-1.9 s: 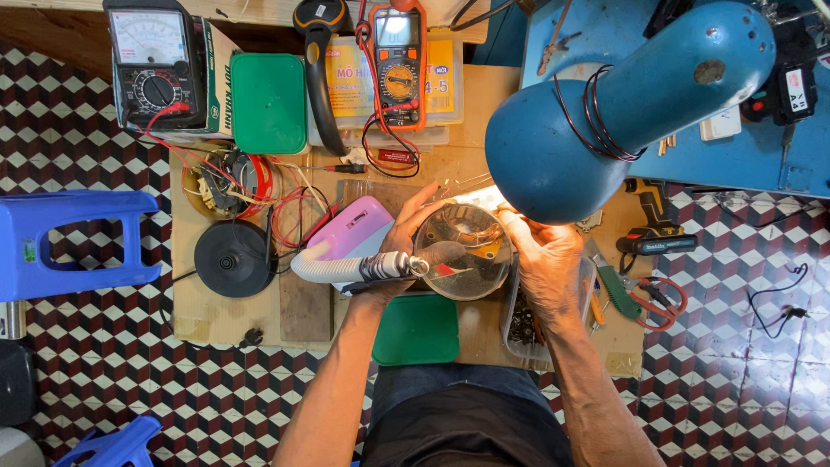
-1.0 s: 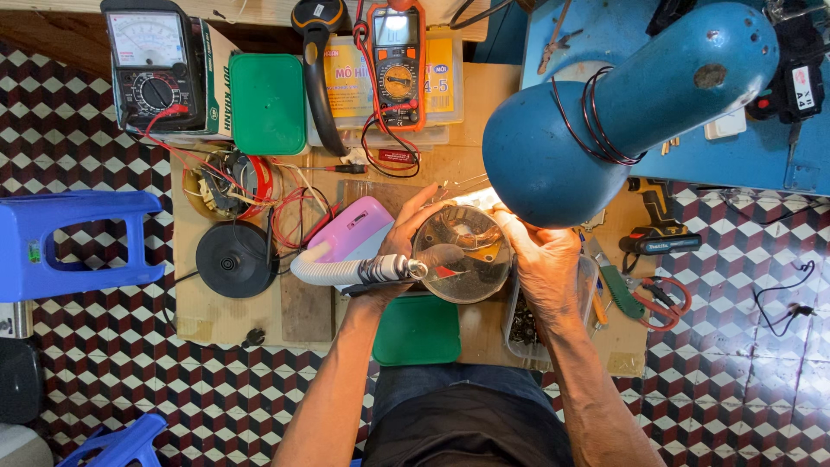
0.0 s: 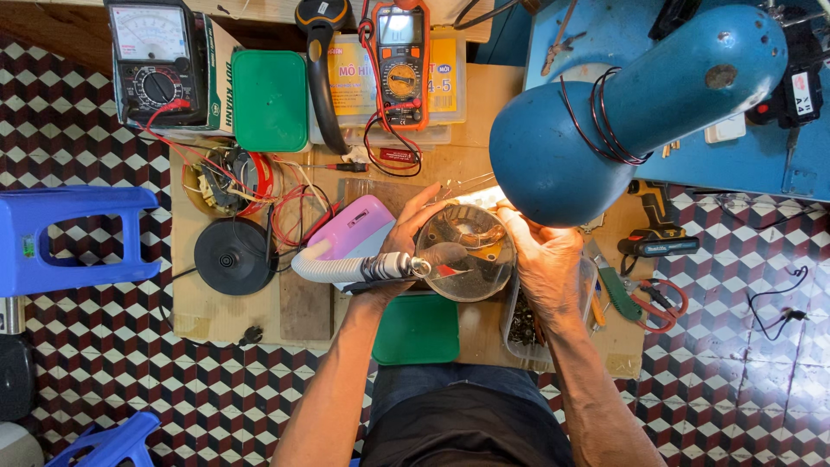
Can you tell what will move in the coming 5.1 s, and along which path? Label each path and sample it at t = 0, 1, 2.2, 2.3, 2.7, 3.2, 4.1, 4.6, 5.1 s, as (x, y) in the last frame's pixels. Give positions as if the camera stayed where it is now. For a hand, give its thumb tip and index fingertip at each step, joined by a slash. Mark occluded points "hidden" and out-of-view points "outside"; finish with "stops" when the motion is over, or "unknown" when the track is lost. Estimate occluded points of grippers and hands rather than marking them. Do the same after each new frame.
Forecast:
thin wooden stick: hidden hidden hidden (555, 220) (551, 218) (544, 219) (539, 231) (543, 227) (545, 225)
right hand: (506, 214)/(504, 200) (503, 211)/(501, 196) (513, 213)/(509, 202) (523, 214)/(516, 205) (518, 211)/(513, 198) (511, 213)/(509, 203) stops

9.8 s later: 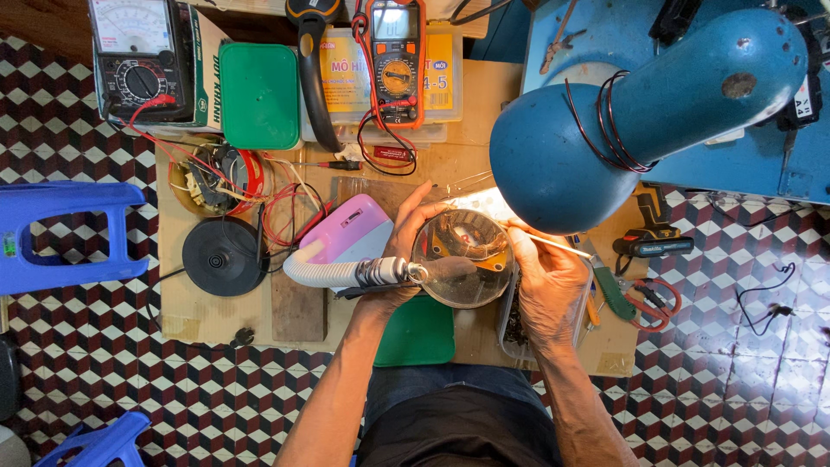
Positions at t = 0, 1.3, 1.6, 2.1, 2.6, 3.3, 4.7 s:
thin wooden stick: (549, 241) (575, 253) (588, 268) (573, 286) (584, 235) (570, 250) (550, 342)
left hand: (470, 273)/(448, 208) (478, 300)/(426, 196) (484, 267)/(434, 202) (498, 275)/(442, 215) (453, 274)/(427, 216) (435, 307)/(415, 274) (410, 285)/(369, 274)
right hand: (516, 233)/(513, 221) (566, 249)/(552, 237) (580, 266)/(564, 254) (567, 282)/(549, 270) (569, 242)/(548, 234) (556, 251)/(545, 236) (554, 329)/(522, 319)

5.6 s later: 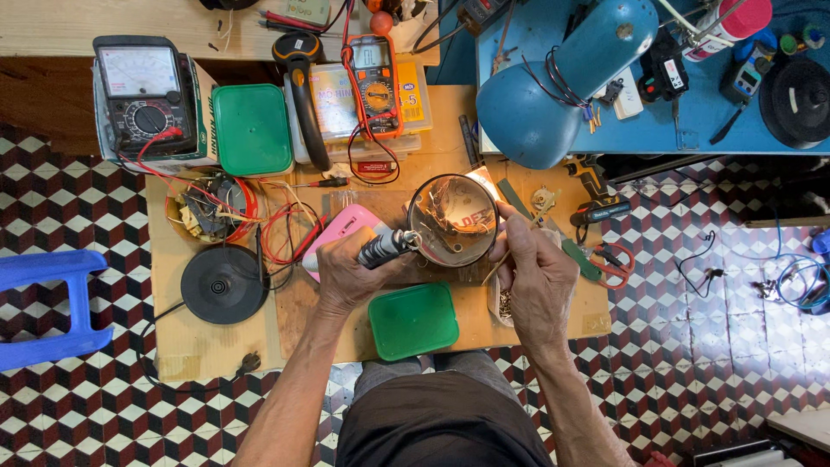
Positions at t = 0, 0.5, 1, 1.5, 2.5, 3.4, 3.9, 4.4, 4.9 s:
thin wooden stick: (503, 259) (544, 239) (508, 206) (500, 194) stops
left hand: (412, 256)/(380, 248) (404, 251)/(371, 238) (431, 279)/(422, 272) (421, 244)/(416, 223) (446, 231)/(446, 208) (450, 216)/(445, 205) (455, 222)/(453, 199) (436, 223)/(431, 202) (443, 205)/(440, 198)
right hand: (515, 223)/(491, 221) (543, 229)/(520, 225) (497, 211)/(481, 214) (467, 197)/(457, 209) (473, 200)/(461, 214) (467, 197)/(462, 215) (468, 198)/(458, 209) (474, 197)/(463, 206) (470, 201)/(459, 202)

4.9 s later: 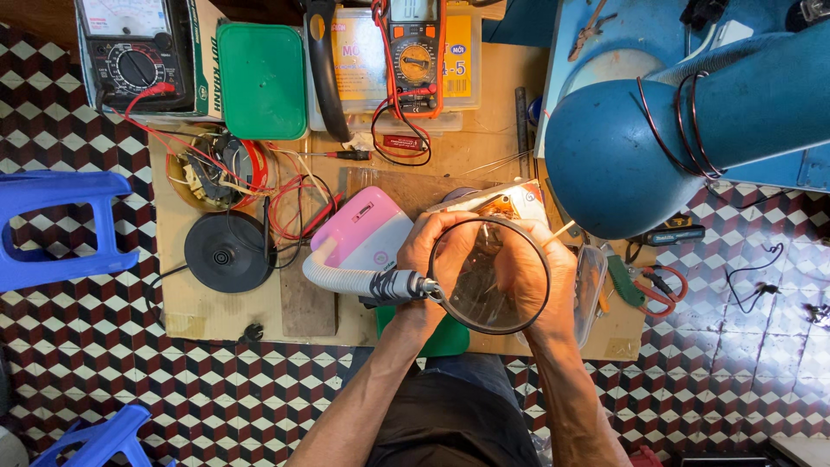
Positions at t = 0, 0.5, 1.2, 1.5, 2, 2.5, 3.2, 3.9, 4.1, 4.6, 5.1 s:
left hand: (474, 229)/(471, 216) (480, 223)/(472, 213) (481, 225)/(474, 213) (481, 229)/(475, 215) (479, 232)/(479, 218) (470, 231)/(474, 216) (460, 253)/(442, 210) (510, 279)/(476, 209) (512, 279)/(473, 209) (476, 287)/(451, 229) (463, 261)/(457, 223)
right hand: (510, 232)/(495, 228) (513, 228)/(498, 233) (507, 231)/(495, 231) (502, 230)/(493, 234) (515, 237)/(503, 235) (520, 240)/(515, 233) (517, 245)/(507, 230) (516, 228)/(493, 242) (521, 230)/(494, 229) (515, 230)/(497, 232) (513, 256)/(502, 241)

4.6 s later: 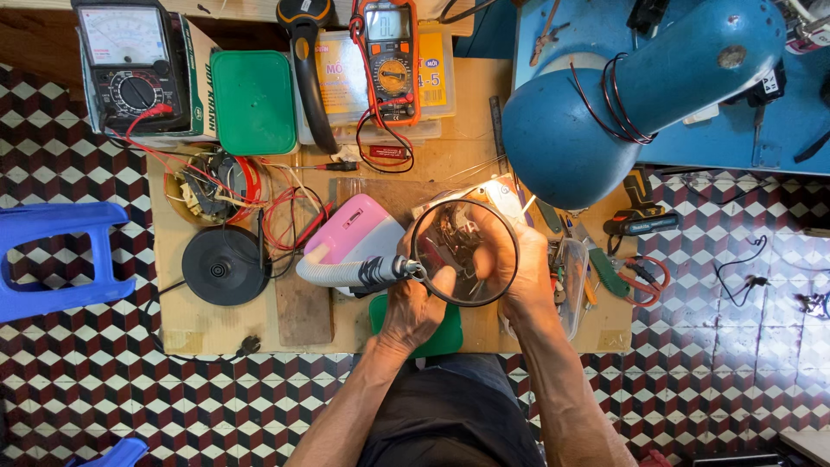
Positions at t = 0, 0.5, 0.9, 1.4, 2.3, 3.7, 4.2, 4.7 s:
thin wooden stick: (524, 209) (531, 221) (531, 228) (533, 229) (522, 235) (543, 251) (543, 256) (543, 258)
left hand: (453, 271)/(426, 219) (439, 248)/(432, 214) (443, 247)/(441, 227) (431, 239)/(434, 212) (436, 253)/(435, 216) stops
right hand: (483, 214)/(468, 219) (484, 239)/(475, 229) (484, 232)/(473, 243) (491, 230)/(472, 243) (460, 251)/(468, 228) (493, 244)/(480, 231) (491, 249)/(480, 242) (494, 252)/(480, 245)

